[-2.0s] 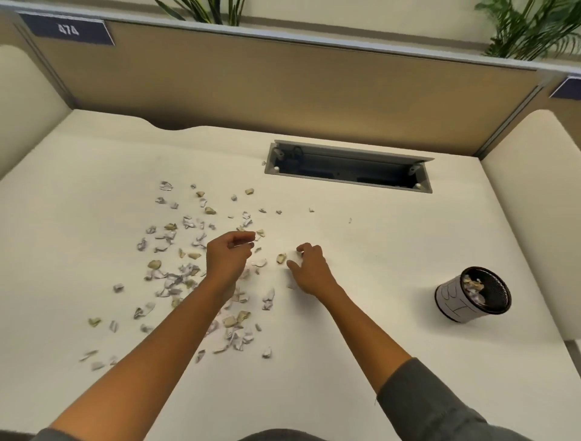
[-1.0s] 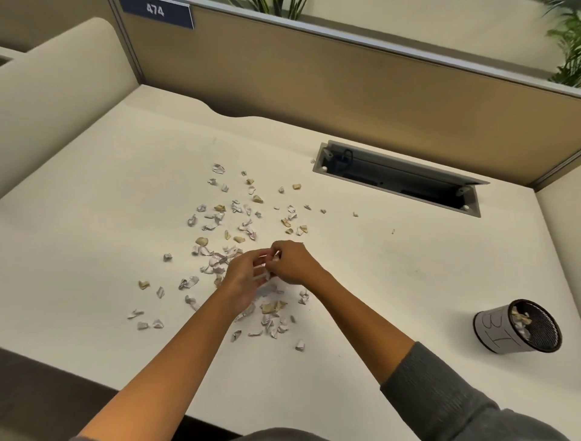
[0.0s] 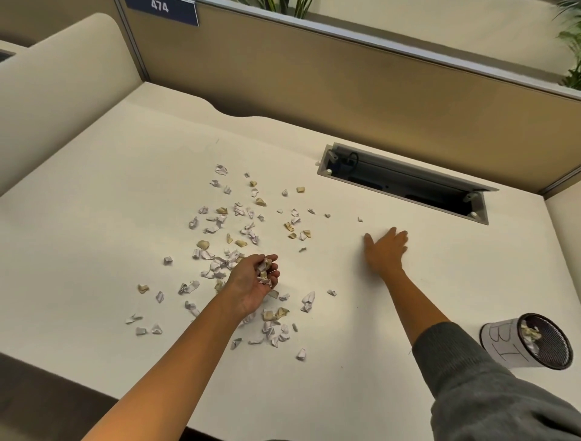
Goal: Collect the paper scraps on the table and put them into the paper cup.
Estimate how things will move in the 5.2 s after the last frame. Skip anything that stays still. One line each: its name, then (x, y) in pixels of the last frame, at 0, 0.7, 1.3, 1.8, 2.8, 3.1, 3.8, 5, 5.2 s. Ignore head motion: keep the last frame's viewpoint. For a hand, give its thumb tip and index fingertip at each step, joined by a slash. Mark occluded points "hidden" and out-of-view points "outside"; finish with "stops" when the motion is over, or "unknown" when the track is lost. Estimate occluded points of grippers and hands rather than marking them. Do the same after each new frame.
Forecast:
handful of crumpled paper scraps: (265, 271) (268, 262) (275, 267) (284, 277) (268, 274) (272, 277) (282, 285) (280, 294) (285, 295)
left hand: (263, 258)/(276, 260) (267, 250)/(280, 251) (276, 257)/(288, 257) (278, 258)/(297, 257) (264, 261)/(277, 261) (269, 265)/(282, 265) (277, 273)/(292, 272) (278, 283)/(293, 280) (284, 284)/(299, 281)
right hand: (367, 235)/(394, 231) (295, 235)/(303, 217) (313, 255)/(306, 257) (286, 267)/(281, 262) (296, 251)/(291, 253) (304, 265)/(300, 269) (320, 265)/(311, 259) (315, 345)/(309, 345) (326, 323)/(323, 324)

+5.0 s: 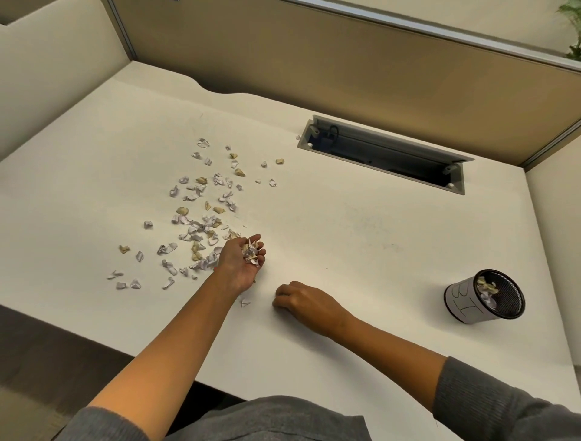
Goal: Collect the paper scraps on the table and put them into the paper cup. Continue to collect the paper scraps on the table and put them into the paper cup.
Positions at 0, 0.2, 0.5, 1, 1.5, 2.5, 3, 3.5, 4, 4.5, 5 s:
handful of crumpled paper scraps: (251, 253) (256, 254) (283, 249) (337, 259) (385, 269) (490, 295) stops
left hand: (249, 242)/(262, 239) (254, 243)/(268, 240) (281, 237)/(295, 235) (337, 227)/(354, 237) (342, 225)/(355, 225) (361, 277)/(355, 247) (373, 305)/(383, 301) (384, 312)/(383, 301) (401, 302)/(403, 304) (494, 285)/(511, 285) (361, 249)/(373, 249)
right hand: (282, 299)/(278, 300) (293, 279)/(290, 281) (306, 257)/(308, 257) (334, 248)/(345, 241) (398, 252)/(396, 251) (531, 270)/(511, 262) (423, 310)/(421, 284) (449, 296)/(443, 288) (524, 303)/(522, 291) (532, 305)/(533, 294) (444, 259)/(443, 247)

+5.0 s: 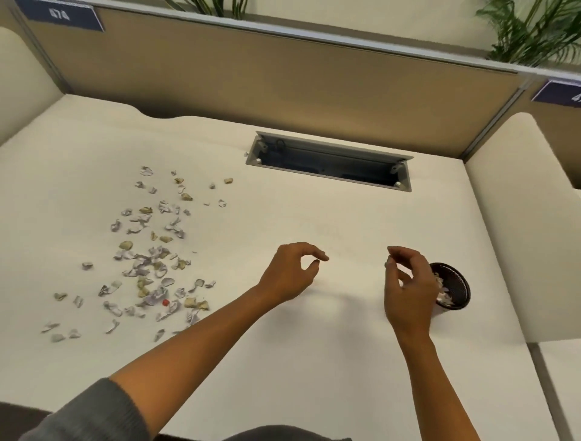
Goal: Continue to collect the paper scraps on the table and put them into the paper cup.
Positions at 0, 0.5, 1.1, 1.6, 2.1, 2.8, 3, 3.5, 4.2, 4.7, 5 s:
large handful of crumpled paper scraps: hidden (149, 283) (130, 270) (99, 256) (103, 249) (80, 250) (77, 252) (95, 258) (209, 250) (300, 258) (326, 262)
left hand: (310, 261)/(322, 260) (179, 298)/(172, 243) (139, 275)/(144, 268) (110, 253)/(101, 249) (120, 247)/(126, 237) (87, 239)/(93, 232) (84, 240)/(92, 233) (101, 248)/(108, 240) (208, 232)/(213, 232) (298, 234)/(317, 240) (315, 225)/(339, 226)
right hand: (388, 261)/(385, 250) (202, 273)/(210, 250) (141, 298)/(163, 246) (153, 272)/(156, 267) (92, 246)/(97, 241) (108, 301)/(135, 268) (95, 332)/(115, 289) (134, 288)/(138, 288) (226, 238)/(224, 233) unknown

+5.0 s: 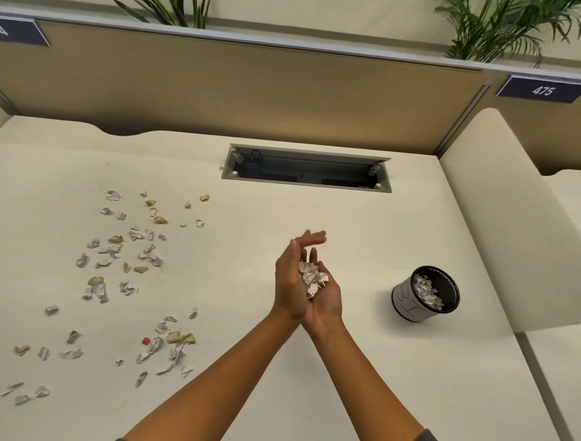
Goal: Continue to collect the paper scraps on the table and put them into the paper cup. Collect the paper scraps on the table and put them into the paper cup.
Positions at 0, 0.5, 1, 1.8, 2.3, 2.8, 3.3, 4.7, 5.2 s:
large handful of crumpled paper scraps: (312, 278) (394, 269) (448, 281) (427, 290) stops
small bunch of white and tan paper scraps: (178, 340) (178, 340) (178, 340) (178, 340) (178, 340) (178, 340) (178, 340) (236, 297) (396, 272)
pinch of white paper scraps: (152, 348) (152, 348) (152, 348) (152, 348) (152, 348) (152, 348) (151, 344) (175, 333) (243, 296)
left hand: (296, 243)/(322, 242) (299, 288)/(285, 263) (302, 297)/(287, 264) (297, 299)/(288, 264) (291, 297)/(286, 267) (249, 305)/(253, 289) (167, 354)/(155, 316) (170, 336)/(171, 335) (246, 299)/(248, 298)
right hand: (307, 262)/(301, 247) (400, 252)/(396, 240) (466, 259)/(445, 257) (419, 292)/(417, 285) (441, 261)/(436, 262) (304, 278)/(300, 278) (199, 346)/(199, 304) (232, 300)/(231, 307) (397, 272)/(394, 269)

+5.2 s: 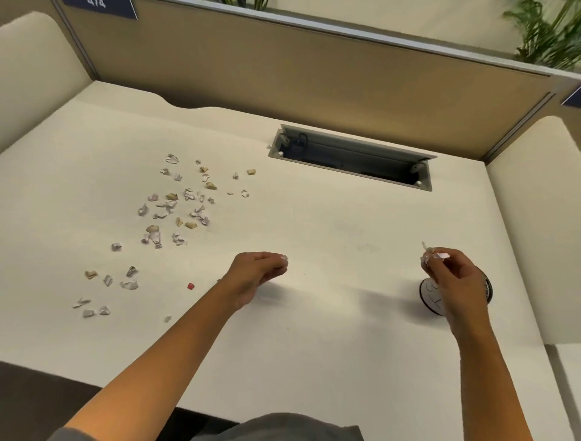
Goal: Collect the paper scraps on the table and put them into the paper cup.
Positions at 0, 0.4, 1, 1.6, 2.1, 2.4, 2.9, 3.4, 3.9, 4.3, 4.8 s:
small bunch of white and tan paper scraps: (432, 258) (477, 275) (463, 284) stops
pinch of white paper scraps: (283, 259) (370, 287) (482, 282) (463, 280) hidden hidden hidden hidden hidden hidden hidden
small red scrap: (191, 286) (191, 286) (191, 286) (191, 286) (191, 286) (191, 286) (191, 286) (191, 286) (182, 296) (178, 277) (172, 256)
left hand: (286, 262)/(287, 262) (373, 289)/(373, 288) (476, 282)/(476, 277) (374, 234)/(394, 233) (280, 263)/(292, 259) (210, 280)/(223, 263) (179, 321)/(190, 287) (162, 320)/(175, 298) (174, 301)/(178, 294) (182, 302)/(190, 296) (162, 253)/(165, 247)
right hand: (434, 258)/(431, 254) (472, 279)/(473, 271) (493, 279)/(498, 268) (477, 266)/(474, 254) (344, 266)/(336, 257) (279, 279)/(273, 265) (202, 310)/(207, 273) (205, 317)/(195, 313) (216, 299)/(217, 301) (221, 289)/(222, 292) (221, 267)/(222, 271)

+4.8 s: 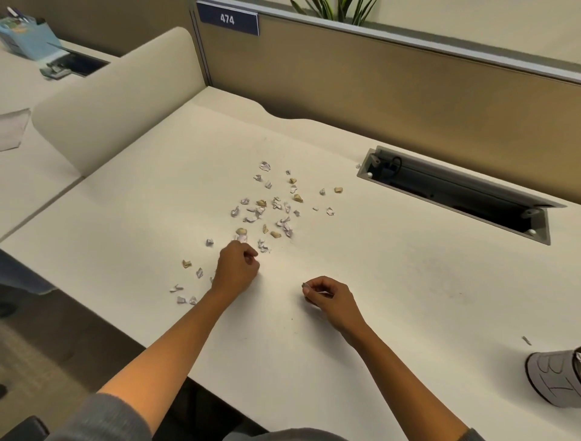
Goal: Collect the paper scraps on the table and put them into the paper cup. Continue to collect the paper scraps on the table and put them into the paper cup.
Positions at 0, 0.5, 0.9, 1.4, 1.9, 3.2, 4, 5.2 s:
small red scrap: (255, 262) (253, 240) hidden hidden hidden hidden hidden hidden
small handful of crumpled paper scraps: (241, 235) (261, 237) (276, 240) (316, 274) (367, 291) (408, 304) (519, 334) outside
left hand: (250, 259)/(253, 254) (273, 238)/(247, 226) (275, 252)/(276, 250) (326, 269)/(330, 264) (380, 278)/(387, 284) (422, 291)/(436, 301) (450, 274)/(482, 297) (389, 271)/(409, 287)
right hand: (305, 286)/(305, 291) (307, 268)/(307, 272) (307, 274)/(307, 279) (341, 272)/(339, 273) (407, 287)/(403, 269) (456, 323)/(450, 312) (551, 322)/(559, 317) outside

